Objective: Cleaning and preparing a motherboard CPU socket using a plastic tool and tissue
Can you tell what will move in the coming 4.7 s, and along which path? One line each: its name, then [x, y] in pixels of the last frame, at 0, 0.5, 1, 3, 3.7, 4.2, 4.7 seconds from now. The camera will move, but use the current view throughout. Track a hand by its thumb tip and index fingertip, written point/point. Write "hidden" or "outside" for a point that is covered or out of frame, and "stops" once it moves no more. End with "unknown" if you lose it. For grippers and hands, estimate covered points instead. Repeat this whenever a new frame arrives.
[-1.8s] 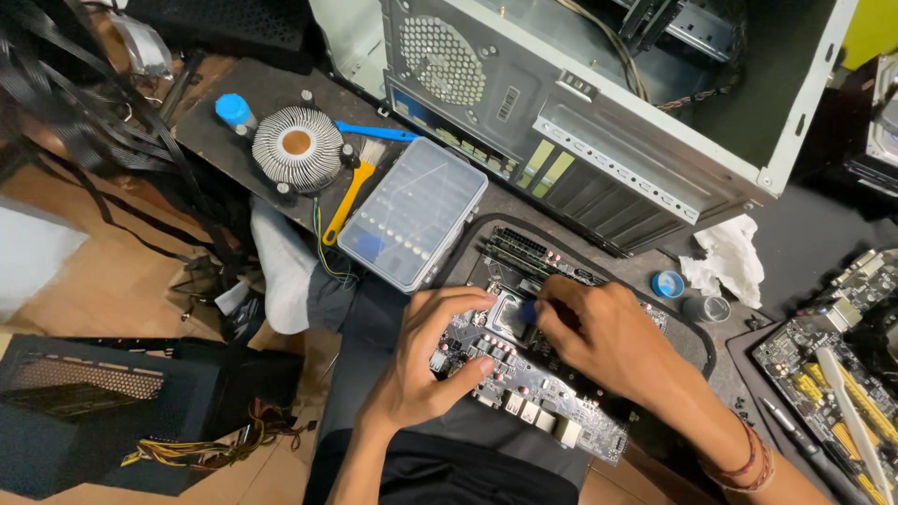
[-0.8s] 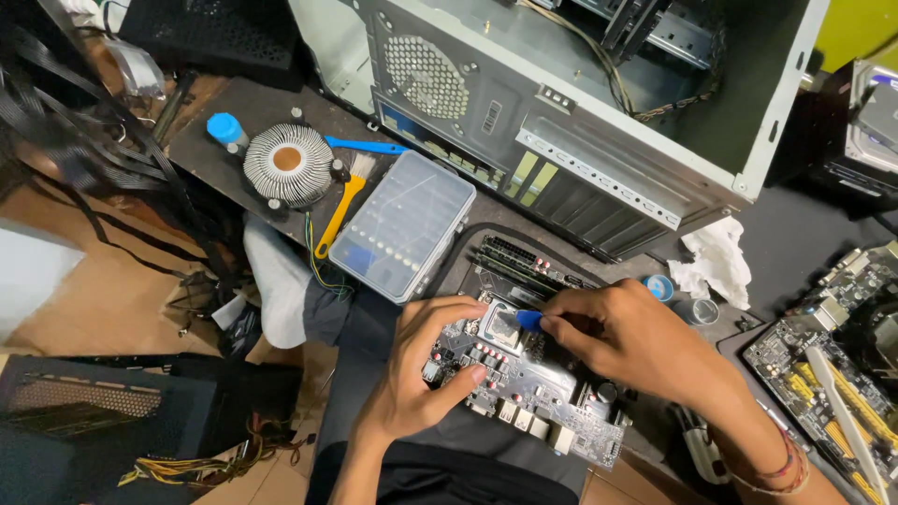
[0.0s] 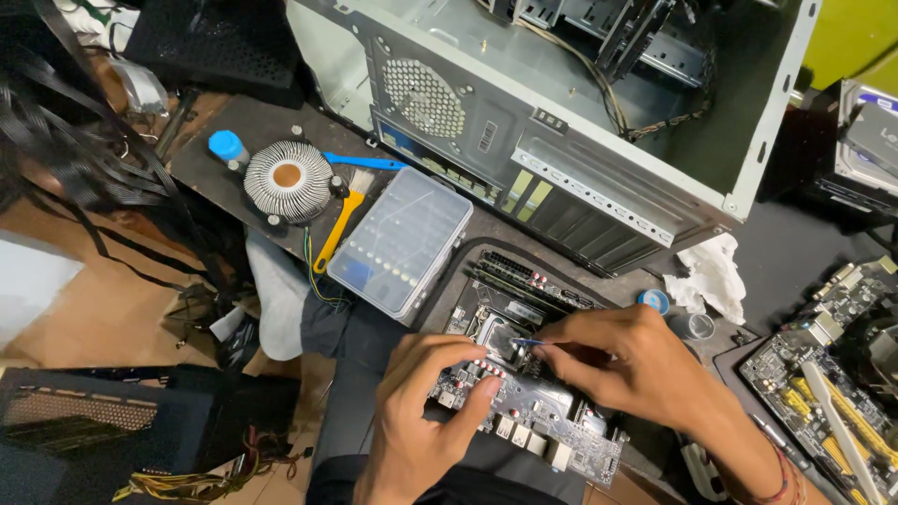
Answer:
blue plastic pick: [528, 342] [524, 371] [519, 375] [523, 334] [524, 322] [525, 333] [513, 322]
left hand: [493, 377]/[482, 357] [527, 400]/[526, 395] [518, 394]/[517, 407] unknown
right hand: [541, 358]/[536, 347] [538, 385]/[550, 370] [529, 386]/[547, 401] [541, 337]/[539, 361] [539, 331]/[542, 354] [540, 334]/[543, 357] [528, 328]/[533, 345]

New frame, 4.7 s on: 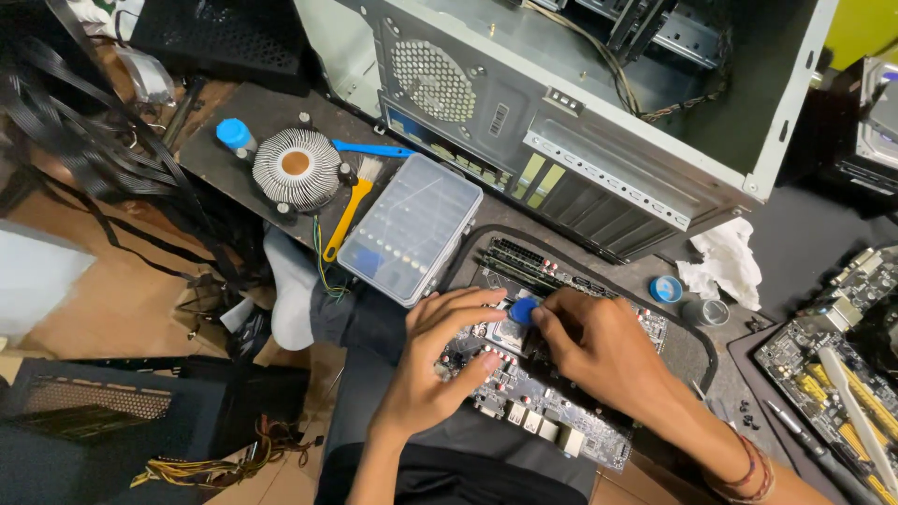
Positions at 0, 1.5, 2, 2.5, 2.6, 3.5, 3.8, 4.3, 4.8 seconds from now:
blue plastic pick: [523, 310] [533, 325] [529, 331] [520, 330] [523, 329] stops
right hand: [538, 316]/[543, 333] [551, 327]/[552, 350] [546, 332]/[553, 353] [537, 329]/[543, 354] [545, 329]/[548, 352] stops

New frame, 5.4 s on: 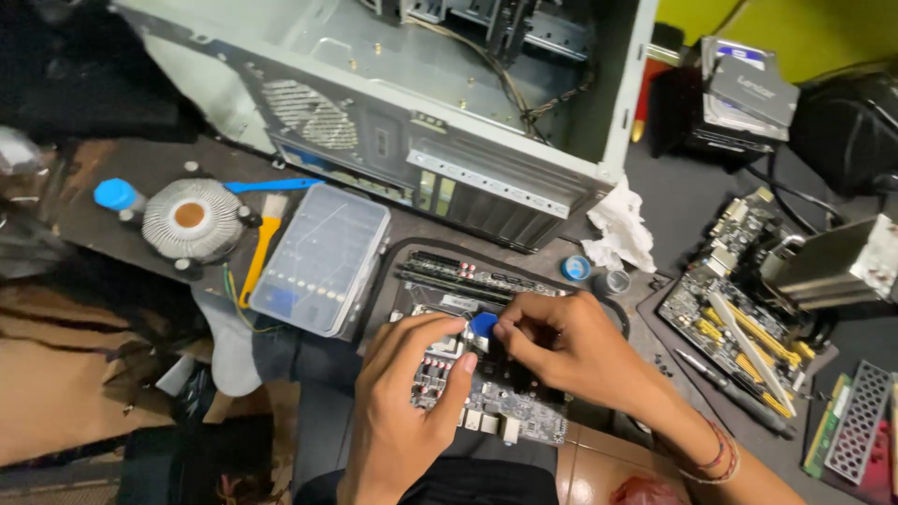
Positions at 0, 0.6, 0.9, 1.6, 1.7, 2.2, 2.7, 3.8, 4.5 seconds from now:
blue plastic pick: [484, 324] [690, 355] [779, 386] [838, 403] [841, 395] [825, 256] [823, 227] outside [882, 308]
thin blue pry stick: hidden hidden hidden hidden hidden hidden outside [849, 263] [853, 271]
left hand: [463, 354]/[464, 328] [690, 396]/[678, 385] [760, 413]/[752, 415] [822, 415]/[821, 423] [822, 404]/[820, 413] [819, 262]/[807, 282] [816, 227]/[800, 244] outside/[890, 341] [879, 313]/[863, 325]
right hand: [496, 329]/[504, 349] [691, 375]/[707, 369] [789, 400]/[797, 408] [831, 420]/[862, 418] [837, 412]/[859, 411] outside [846, 271]/outside [869, 281]/[874, 278] [892, 290]/[877, 298]

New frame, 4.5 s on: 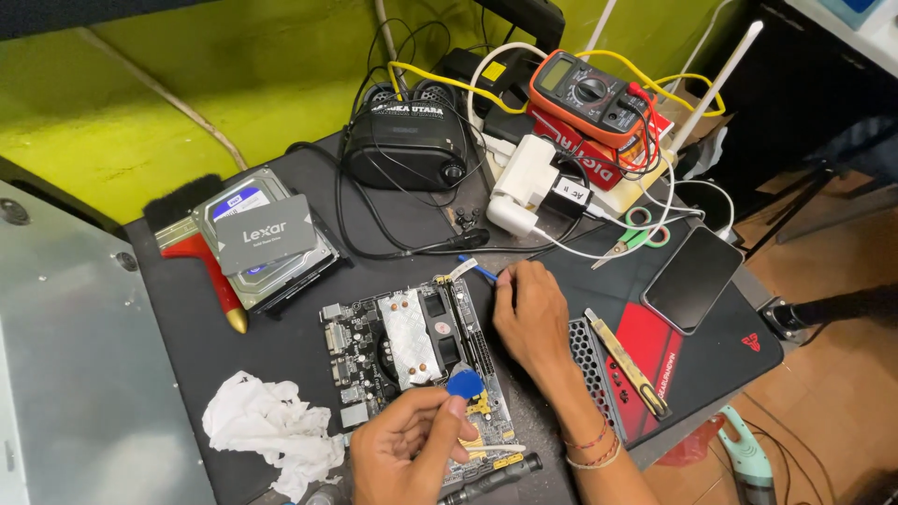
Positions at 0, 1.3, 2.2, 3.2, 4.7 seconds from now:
blue plastic pick: [464, 384] [523, 445] outside outside outside
thin blue pry stick: [481, 271] [547, 327] [537, 330] stops
left hand: [459, 403]/[466, 411] [516, 466]/[528, 472] outside outside outside
right hand: [506, 278]/[507, 286] [585, 339]/[581, 344] outside outside outside

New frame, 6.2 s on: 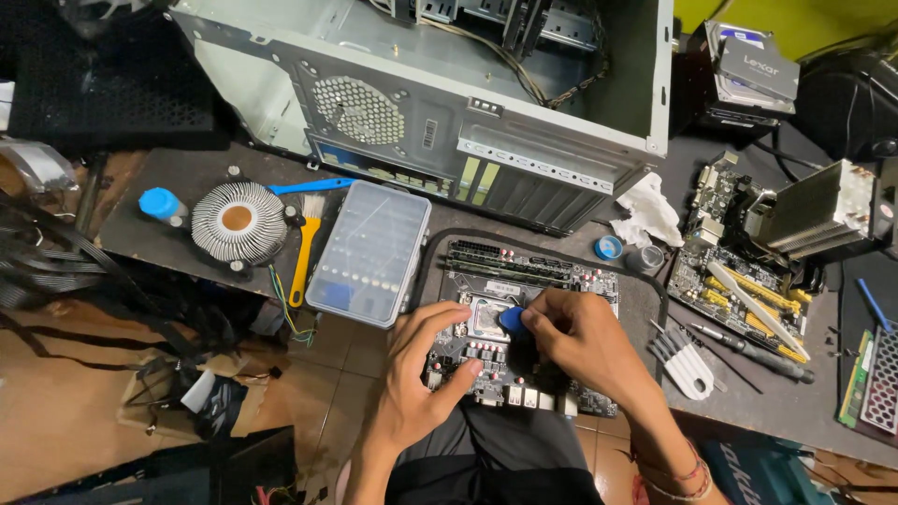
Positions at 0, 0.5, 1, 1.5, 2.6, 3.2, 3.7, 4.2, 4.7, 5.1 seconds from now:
blue plastic pick: [512, 320] [509, 322] [499, 308] [504, 317] [506, 324] [506, 320] [508, 318] [509, 327] [524, 343] [543, 347]
left hand: [475, 360]/[470, 318] [473, 358]/[470, 315] [472, 356]/[470, 315] [471, 355]/[471, 315] [471, 356]/[471, 316] [471, 354]/[471, 317] [472, 354]/[473, 316] [486, 356]/[482, 340] [518, 363]/[520, 363] [534, 367]/[534, 376]
right hand: [526, 315]/[530, 338] [525, 315]/[525, 338] [514, 306]/[520, 328] [525, 315]/[524, 337] [525, 317]/[525, 341] [525, 314]/[528, 336] [530, 316]/[533, 338] [518, 339]/[521, 343] [523, 357]/[537, 354] [543, 369]/[559, 355]

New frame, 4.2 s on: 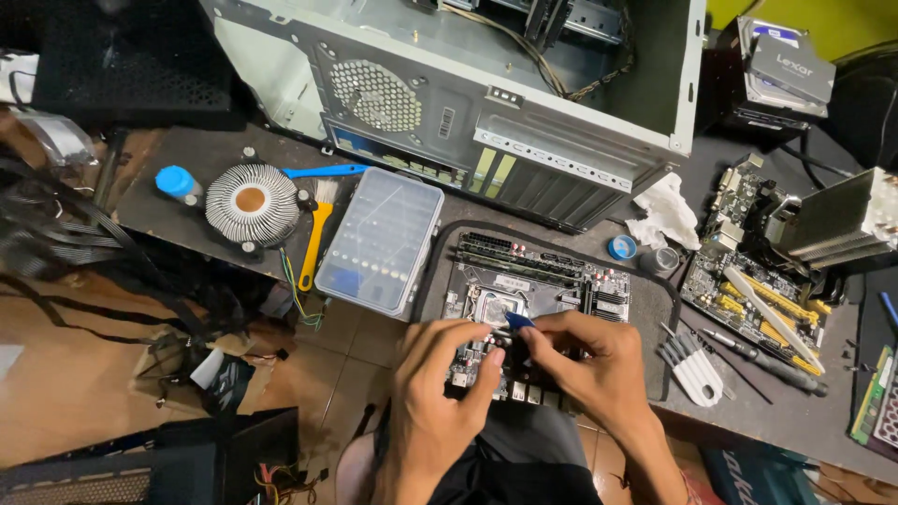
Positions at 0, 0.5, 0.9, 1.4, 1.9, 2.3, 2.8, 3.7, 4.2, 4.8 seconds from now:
blue plastic pick: [518, 321] [533, 338] [552, 343] [588, 361] [654, 307] [671, 257] [676, 253] [667, 248] [666, 249] [671, 305]
crumpled white tissue: [662, 215] [662, 215] [662, 215] [662, 215] [662, 215] [664, 174] [725, 155] [699, 162] [706, 176] [669, 239]
left hand: [493, 349]/[490, 333] [525, 358]/[527, 358] [541, 363]/[540, 372] [579, 375]/[573, 387] [649, 318]/[636, 332] [669, 269]/[655, 285] [675, 262]/[663, 278] [668, 259]/[658, 277] [667, 261]/[656, 278] [671, 309]/[652, 328]
right hand: [526, 334]/[528, 338] [531, 352]/[544, 350] [550, 365]/[567, 353] [605, 363]/[596, 376] [707, 283]/[692, 278] [679, 229]/[655, 217] [753, 145]/[767, 156] [698, 200]/[681, 173] [763, 160]/[730, 163] [704, 271]/[692, 227]

